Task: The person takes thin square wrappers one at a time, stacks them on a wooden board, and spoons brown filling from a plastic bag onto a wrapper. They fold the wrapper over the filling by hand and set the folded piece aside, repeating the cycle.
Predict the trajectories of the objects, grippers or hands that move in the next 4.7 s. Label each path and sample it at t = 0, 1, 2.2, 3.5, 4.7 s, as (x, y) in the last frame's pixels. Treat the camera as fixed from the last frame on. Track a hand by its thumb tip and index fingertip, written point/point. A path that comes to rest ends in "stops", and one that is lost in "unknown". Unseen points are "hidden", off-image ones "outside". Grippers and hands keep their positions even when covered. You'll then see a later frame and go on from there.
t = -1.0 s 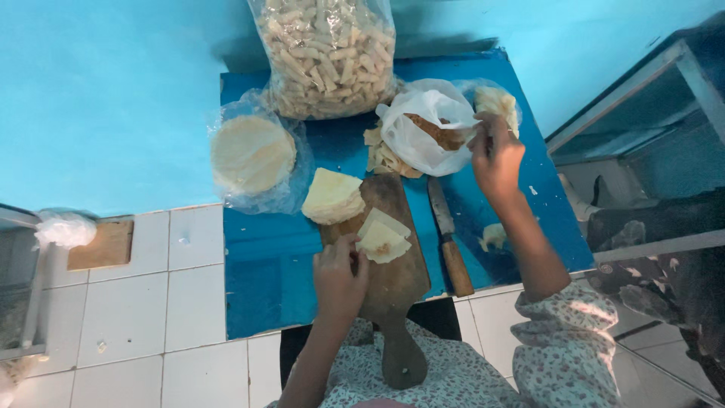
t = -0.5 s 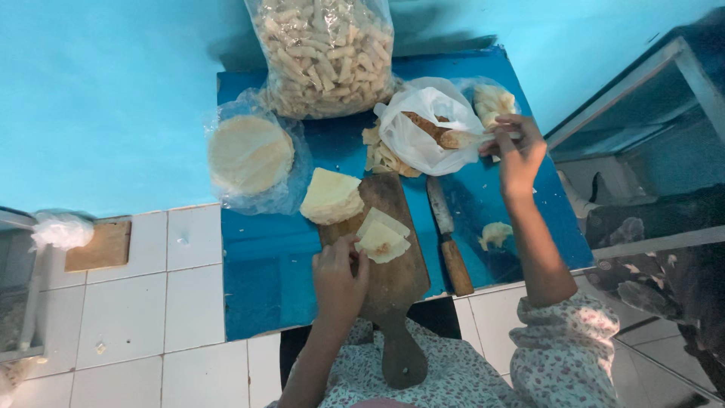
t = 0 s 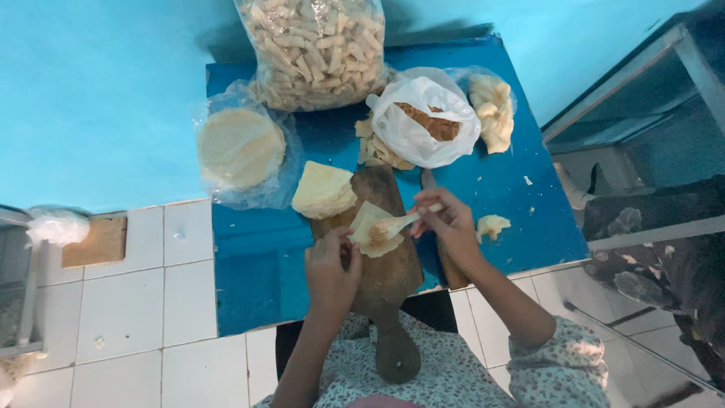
small pale plastic spoon: (401, 222) (391, 229) (459, 134) stops
left hand: (357, 248)/(351, 233) (358, 248)/(353, 233) (356, 250)/(352, 236) (361, 247)/(360, 232) (371, 251)/(372, 243)
right hand: (421, 208)/(418, 198) (412, 224)/(407, 217) (458, 152)/(475, 119) (402, 248)/(406, 218) (387, 260)/(389, 236)

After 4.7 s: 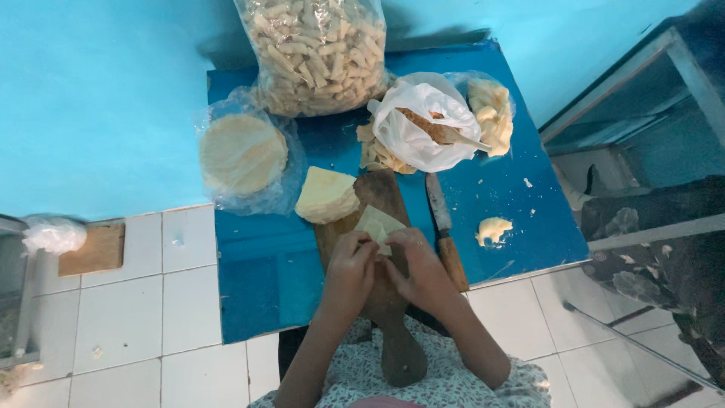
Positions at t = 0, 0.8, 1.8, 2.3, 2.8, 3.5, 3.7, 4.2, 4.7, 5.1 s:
thin pale pastry wrapper: (378, 228) (375, 225) (371, 220) (366, 219) (365, 220) (366, 217) stops
left hand: (373, 255)/(374, 247) (368, 259)/(373, 246) (364, 242)/(365, 240) (365, 251)/(366, 244) (360, 242)/(365, 239) (360, 240)/(360, 230) (359, 244)/(362, 232) (359, 238)/(361, 229) (361, 237)/(354, 202) (367, 231)/(354, 203)
right hand: (390, 264)/(392, 240) (389, 258)/(380, 241) (381, 249)/(376, 234) (381, 246)/(374, 225) (385, 237)/(370, 226) (376, 239)/(373, 227) (378, 238)/(364, 217) (377, 234)/(368, 217) (382, 241)/(370, 224) (379, 218)/(387, 191)

